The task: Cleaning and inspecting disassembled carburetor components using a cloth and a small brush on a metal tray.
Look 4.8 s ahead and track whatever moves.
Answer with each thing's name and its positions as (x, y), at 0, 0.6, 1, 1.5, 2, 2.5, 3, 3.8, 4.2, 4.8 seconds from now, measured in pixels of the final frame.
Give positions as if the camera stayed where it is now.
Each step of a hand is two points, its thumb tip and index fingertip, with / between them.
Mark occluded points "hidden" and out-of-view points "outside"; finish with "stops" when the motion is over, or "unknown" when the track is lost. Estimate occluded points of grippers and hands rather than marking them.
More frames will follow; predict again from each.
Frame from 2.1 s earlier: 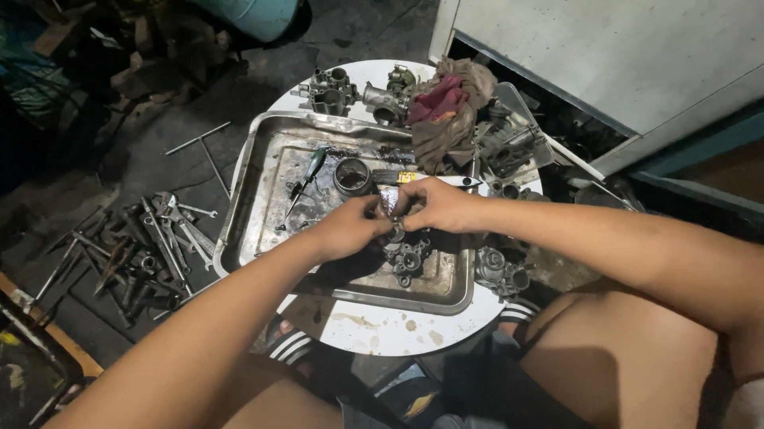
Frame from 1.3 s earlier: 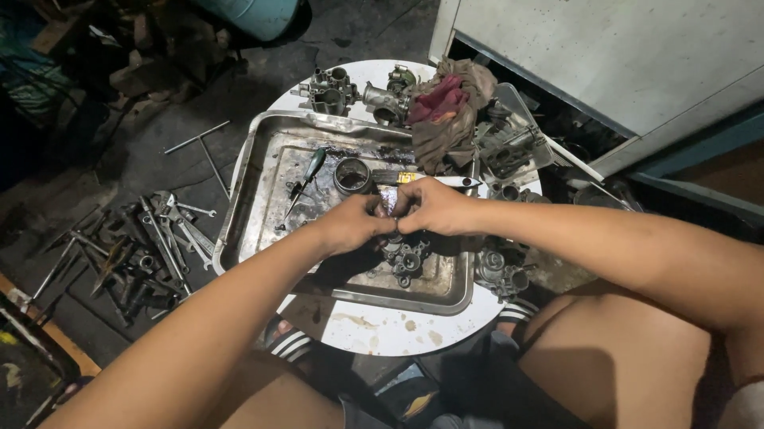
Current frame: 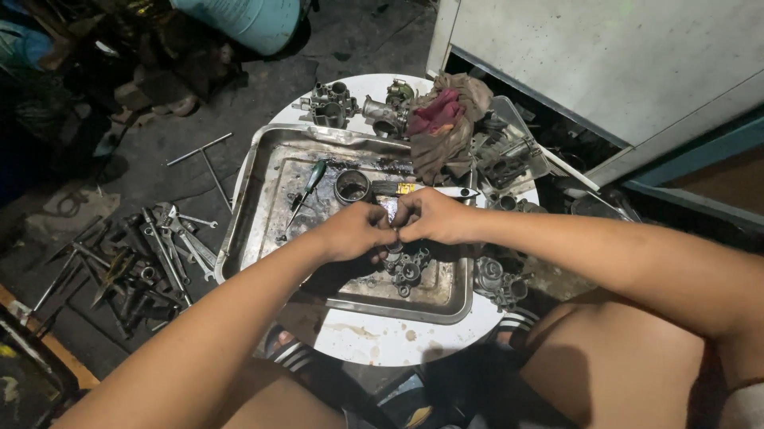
left hand: (404, 238)/(390, 245) (404, 244)/(392, 230) (404, 242)/(391, 230) (402, 239)/(387, 221) (400, 239)/(393, 240) (401, 229)/(389, 230) (407, 231)/(393, 229) (405, 232)/(385, 238) (381, 242)/(383, 239) (356, 270)/(371, 227)

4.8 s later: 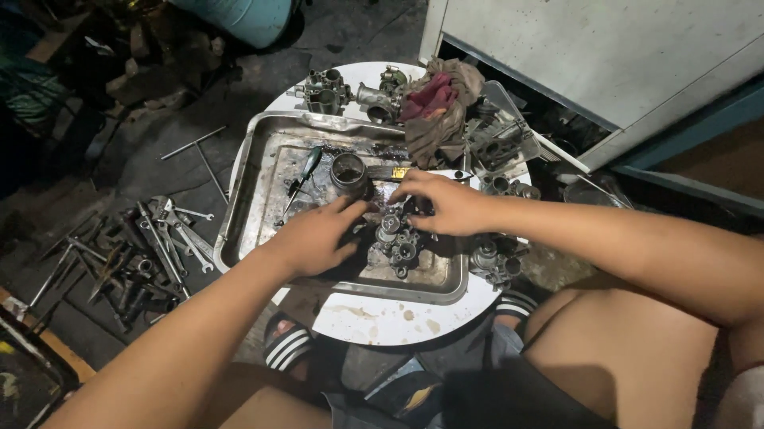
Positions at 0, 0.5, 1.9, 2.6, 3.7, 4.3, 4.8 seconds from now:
left hand: (355, 248)/(368, 206) (302, 224)/(304, 200) (272, 229)/(282, 216) (320, 223)/(321, 206) (390, 235)/(383, 216) stops
right hand: (411, 220)/(395, 202) (415, 228)/(400, 220) (440, 193)/(423, 175) (441, 216)/(438, 200) (401, 204)/(394, 196) (396, 207)/(395, 206) (401, 210)/(397, 209)

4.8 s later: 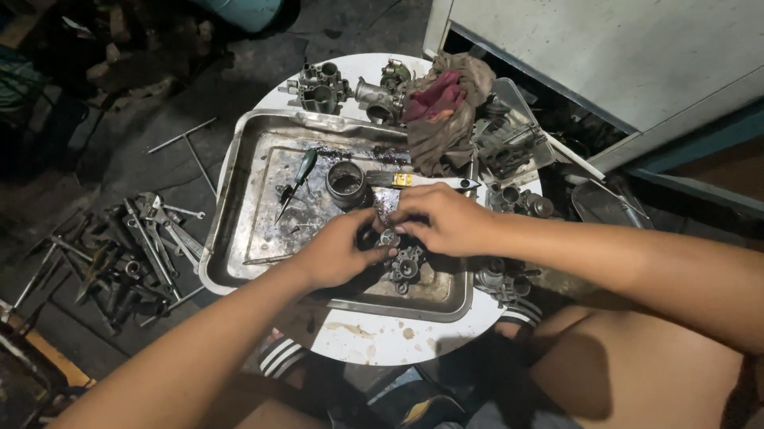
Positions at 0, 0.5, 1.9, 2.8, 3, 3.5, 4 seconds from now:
small metal carburetor fitting: (390, 228) (410, 224) (395, 226) (393, 227) (397, 223) hidden hidden
left hand: (391, 253)/(383, 235) (381, 239)/(378, 230) (387, 257)/(376, 243) (388, 252)/(379, 240) (393, 252)/(381, 238) (392, 256)/(382, 248) (393, 252)/(384, 258)
right hand: (401, 229)/(397, 228) (415, 219)/(406, 218) (400, 235)/(397, 228) (401, 235)/(394, 226) (408, 229)/(402, 221) (409, 244)/(405, 240) (401, 237)/(397, 239)

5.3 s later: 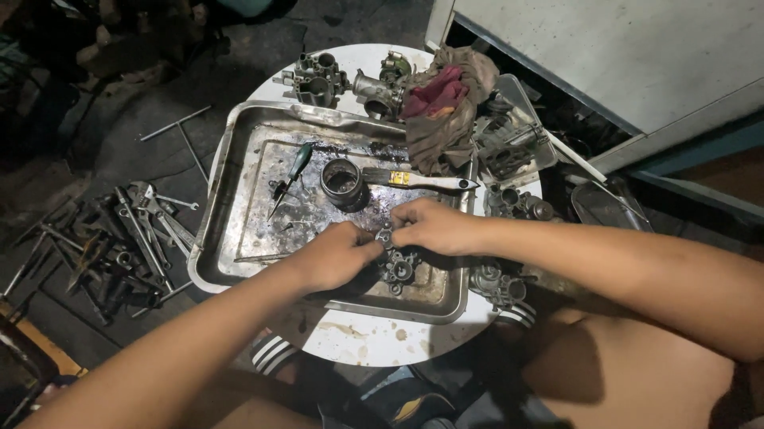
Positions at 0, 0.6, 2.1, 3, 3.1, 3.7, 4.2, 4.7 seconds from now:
small metal carburetor fitting: hidden (395, 223) (387, 226) (409, 193) (416, 202) (406, 232) (412, 217) (418, 215)
left hand: (378, 247)/(373, 257) (369, 245)/(373, 252) (376, 237)/(369, 258) (368, 245)/(364, 250) (364, 249)/(358, 229) (367, 262)/(364, 218) (361, 267)/(381, 243) (359, 277)/(386, 243)
right hand: (395, 239)/(395, 240) (398, 227)/(392, 218) (391, 229)/(386, 225) (421, 207)/(394, 186) (429, 222)/(403, 208) (414, 242)/(400, 224) (419, 230)/(407, 211) (427, 232)/(416, 210)

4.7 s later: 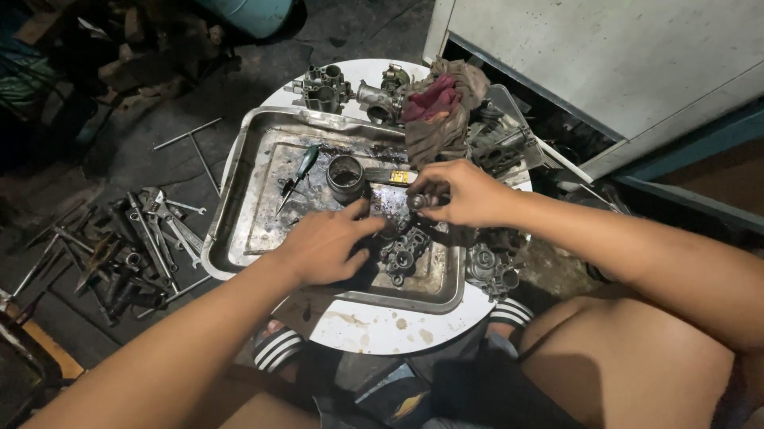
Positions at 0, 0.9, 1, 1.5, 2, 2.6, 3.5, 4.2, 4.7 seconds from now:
small metal carburetor fitting: (417, 203) hidden hidden hidden (360, 192) (403, 201) (385, 220) hidden hidden
left hand: (363, 257)/(387, 228) (377, 245)/(374, 219) (374, 248)/(376, 223) (379, 239)/(377, 225) (360, 196)/(350, 159) (392, 206)/(394, 174) (378, 247)/(376, 198) (377, 244)/(377, 209) (377, 243)/(376, 207)
right hand: (425, 218)/(414, 199) (394, 239)/(382, 219) (392, 240)/(383, 218) (394, 237)/(383, 217) (405, 196)/(393, 179) (410, 196)/(400, 191) (402, 224)/(390, 217) (390, 233)/(387, 226) (391, 228)/(391, 226)

